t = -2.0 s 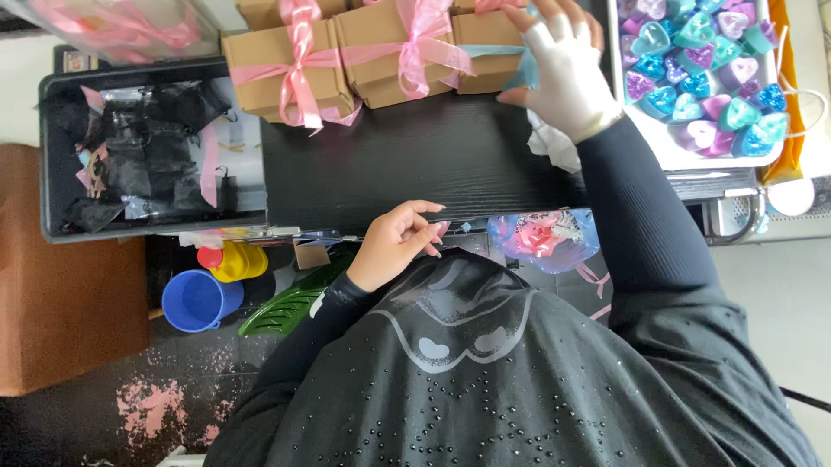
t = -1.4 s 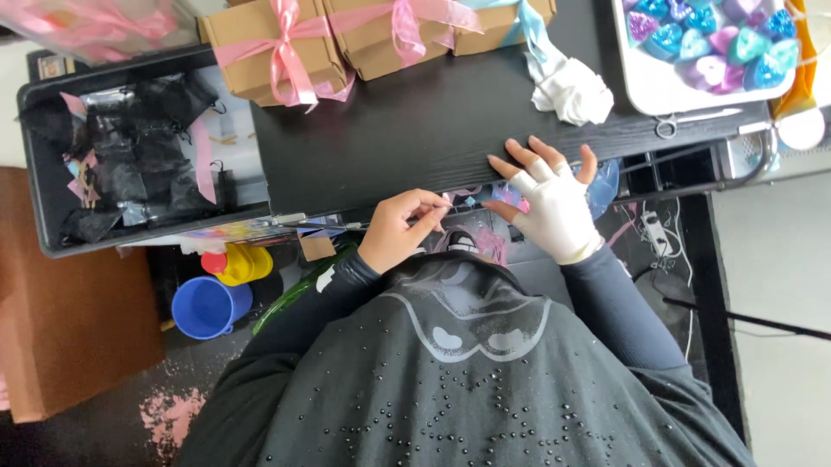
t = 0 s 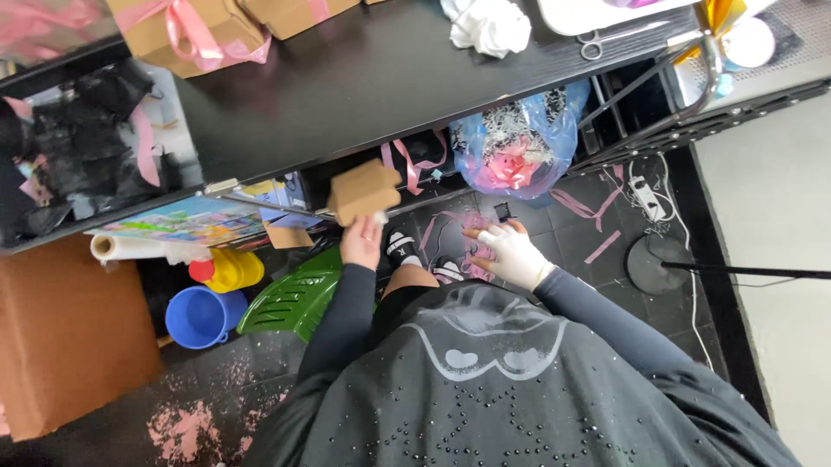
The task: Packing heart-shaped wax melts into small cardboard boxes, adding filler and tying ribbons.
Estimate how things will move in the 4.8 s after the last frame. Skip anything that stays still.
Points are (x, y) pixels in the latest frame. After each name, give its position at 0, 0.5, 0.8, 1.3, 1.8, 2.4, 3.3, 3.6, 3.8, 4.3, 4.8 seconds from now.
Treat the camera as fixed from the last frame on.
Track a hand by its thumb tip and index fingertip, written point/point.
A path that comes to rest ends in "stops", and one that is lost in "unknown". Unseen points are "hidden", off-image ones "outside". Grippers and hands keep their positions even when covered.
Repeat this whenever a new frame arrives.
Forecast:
open cardboard box: (364, 192) (446, 239) (486, 248) (469, 121) (516, 71) (498, 64) stops
clump of black and white shredded paper: hidden hidden hidden hidden hidden hidden (516, 177) (542, 186) (581, 186) (687, 191) (547, 211)
left hand: (358, 218)/(357, 213) (408, 269)/(413, 269) (452, 264)/(437, 236) (411, 172)/(378, 110) (423, 132)/(408, 103) (418, 212)/(419, 204) (499, 163)/(514, 163) (501, 165)/(511, 165) (496, 159)/(494, 167) (496, 166)/(504, 159) (535, 164)/(588, 175)
right hand: (473, 264)/(464, 231) (465, 246)/(455, 230) (517, 199)/(511, 194) (550, 194)/(570, 177) (546, 185)/(549, 178) (506, 150)/(505, 139) (537, 191)/(536, 178) (588, 175)/(570, 158) (609, 173)/(595, 167) (733, 178)/(692, 158) (555, 229)/(553, 188)

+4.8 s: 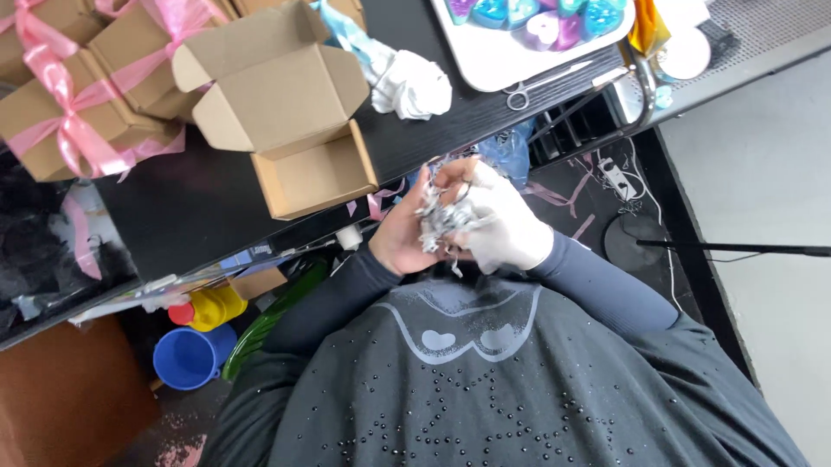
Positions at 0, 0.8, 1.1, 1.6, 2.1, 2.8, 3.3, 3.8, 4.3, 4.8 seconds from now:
open cardboard box: (288, 114) (288, 114) (288, 114) (288, 114) (288, 114) (288, 114) (288, 114) (288, 114) (260, 135) (254, 136)
clump of black and white shredded paper: (444, 218) (366, 199) (333, 191) (335, 208) (364, 191) (345, 184) (332, 179) (311, 187) (324, 183) (329, 175)
left hand: (425, 172)/(481, 177) (323, 164)/(304, 172) (294, 163)/(327, 122) (330, 177)/(375, 148) (341, 162)/(359, 143) (231, 157)/(277, 91) (327, 176)/(331, 149) (311, 216)/(294, 208) (339, 233)/(321, 206) (351, 238)/(337, 204)
right hand: (447, 238)/(439, 197) (346, 246)/(320, 218) (351, 200)/(323, 143) (312, 200)/(282, 137) (372, 228)/(376, 202) (325, 255)/(291, 208) (339, 197)/(319, 100) (366, 223)/(351, 198) (372, 224)/(348, 192) (374, 236)/(349, 200)

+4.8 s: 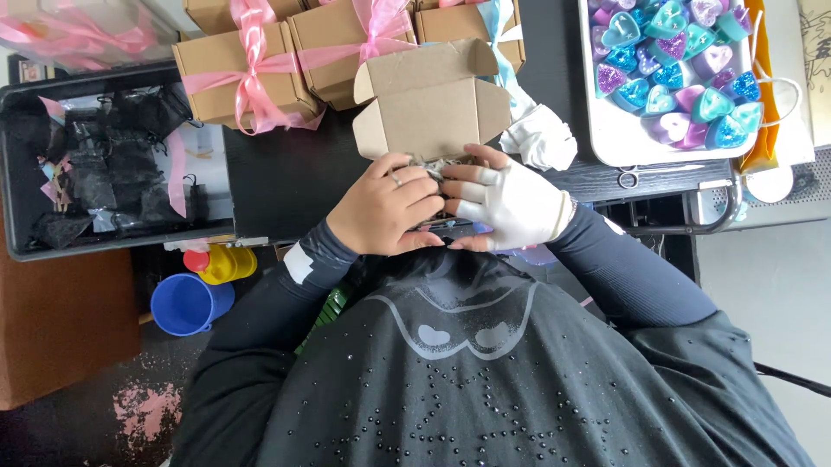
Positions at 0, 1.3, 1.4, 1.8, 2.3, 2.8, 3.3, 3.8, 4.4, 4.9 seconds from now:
open cardboard box: (431, 127) (453, 132) (454, 129) (449, 129) (455, 132) (455, 125) (452, 126) (452, 123) (460, 93) (475, 82)
clump of black and white shredded paper: (438, 175) (449, 192) (449, 190) (444, 190) (447, 199) (445, 188) (449, 186) (450, 183) (443, 153) (443, 151)
teal heart wax melt: (744, 118) (744, 118) (744, 118) (744, 118) (744, 118) (744, 118) (744, 118) (744, 118) (744, 118) (710, 88)
left hand: (442, 241)/(435, 204) (435, 238)/(423, 205) (438, 234)/(429, 199) (440, 234)/(422, 214) (437, 231)/(446, 175) (438, 231)/(431, 168) (446, 229)/(444, 169) (444, 224)/(441, 198) (459, 192)/(450, 169) (453, 177)/(432, 128)
right hand: (458, 243)/(445, 203) (476, 237)/(471, 199) (476, 232)/(478, 194) (466, 236)/(463, 208) (468, 229)/(461, 177) (455, 225)/(467, 171) (466, 224)/(476, 202) (467, 223)/(474, 189) (661, 136)/(669, 136) (680, 105)/(706, 78)

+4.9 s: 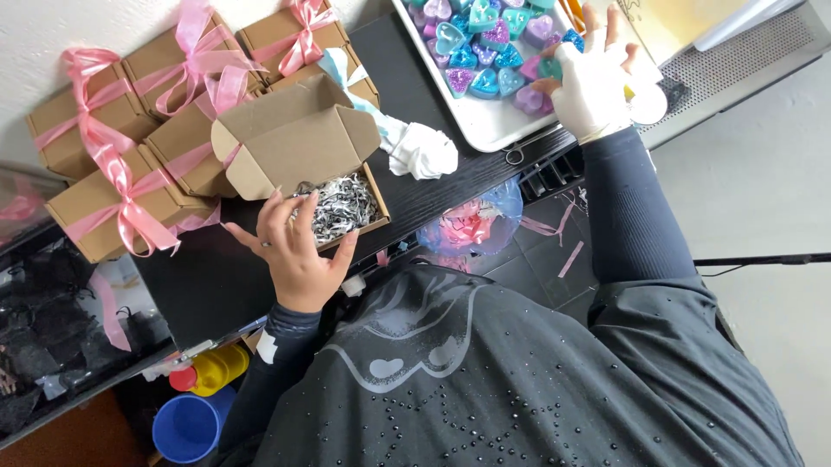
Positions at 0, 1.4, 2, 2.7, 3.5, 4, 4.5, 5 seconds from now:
open cardboard box: (309, 156) (308, 160) (309, 164) (305, 172) stops
teal heart wax melt: (551, 69) (400, 208) stops
blue heart wax melt: hidden (575, 84) (455, 192) (419, 201) stops
black organza pouches: hidden hidden hidden hidden (165, 320) (134, 327) (24, 335) (105, 308)
left hand: (352, 229)/(311, 196) (349, 224)/(297, 189) (350, 227)/(294, 191) (279, 273)/(244, 261) (152, 330)/(146, 337) (159, 325)/(101, 322) (33, 341)/(24, 343) (84, 310)/(94, 311)
right hand: (537, 90)/(546, 61) (553, 82)/(607, 75) (465, 201)/(475, 176) (447, 171)/(432, 174) (441, 160)/(433, 153) (439, 160)/(431, 155) (436, 162)/(429, 155) (430, 164)/(428, 159)

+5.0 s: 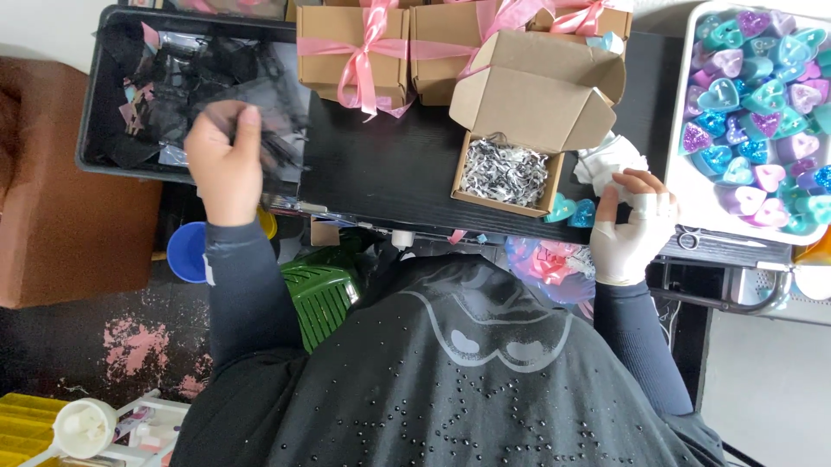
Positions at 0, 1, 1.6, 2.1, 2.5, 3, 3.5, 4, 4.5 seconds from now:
teal heart wax melt: (561, 209) (561, 209) (561, 209) (561, 209) (561, 209) (564, 208) (557, 233) (543, 230) (571, 257)
crumpled white tissue: (608, 162) (608, 162) (608, 162) (597, 162) (648, 183) (637, 229) (560, 214) (540, 258) (567, 232)
black organza pouches: (270, 123) (408, 165) (434, 150) (430, 129) (463, 150) stops
left hand: (255, 113)/(257, 119) (391, 130)/(369, 130) (419, 150)/(406, 145) (445, 204)/(444, 142) (511, 235)/(512, 201) (551, 211)/(562, 191) (550, 258)/(543, 175) (550, 272)/(556, 214) (565, 294)/(591, 244)
right hand: (612, 189)/(616, 183) (607, 192)/(619, 171) (616, 189)/(623, 169) (590, 181)/(613, 162) (654, 193)/(669, 193) (646, 240)/(655, 229) (553, 244)/(564, 219) (531, 265)/(541, 252) (594, 268)/(546, 234)

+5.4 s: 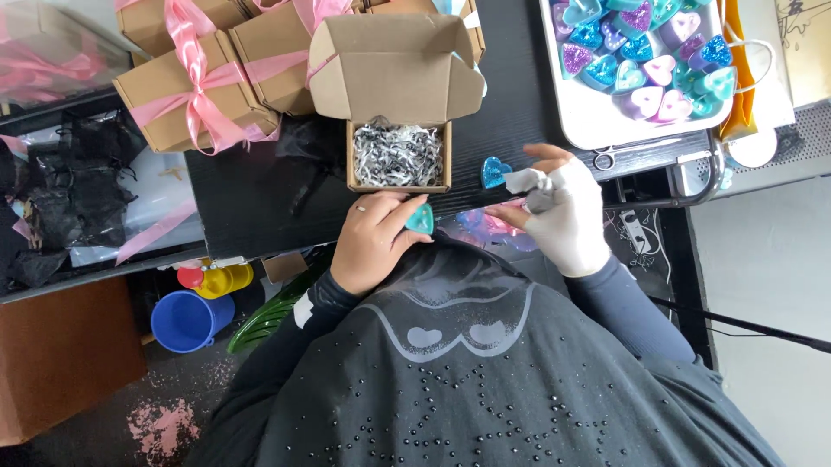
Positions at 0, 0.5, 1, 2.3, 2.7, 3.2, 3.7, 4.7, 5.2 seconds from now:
teal heart wax melt: (419, 219) (436, 180) stops
blue heart wax melt: (496, 173) (488, 159) (486, 139) (452, 219) (451, 227) (459, 224) (461, 211) (456, 215) (446, 217)
crumpled white tissue: (531, 185) (511, 179) (503, 141) (484, 225) (487, 213) (469, 192) (493, 206) (479, 221) (504, 112)
left hand: (430, 238)/(424, 196) (442, 201)/(433, 157) (436, 220)/(420, 189) (438, 226)/(452, 199) (435, 222)/(458, 197) (438, 213)/(450, 180) (441, 199)/(458, 180) (443, 230)/(473, 200) (438, 235)/(438, 163)
right hand: (489, 213)/(521, 179) (485, 186)/(507, 164) (469, 165)/(502, 124) (462, 231)/(456, 198) (471, 217)/(457, 203) (466, 193)/(454, 201) (466, 236)/(463, 191) (459, 220)/(483, 210) (505, 137)/(519, 111)

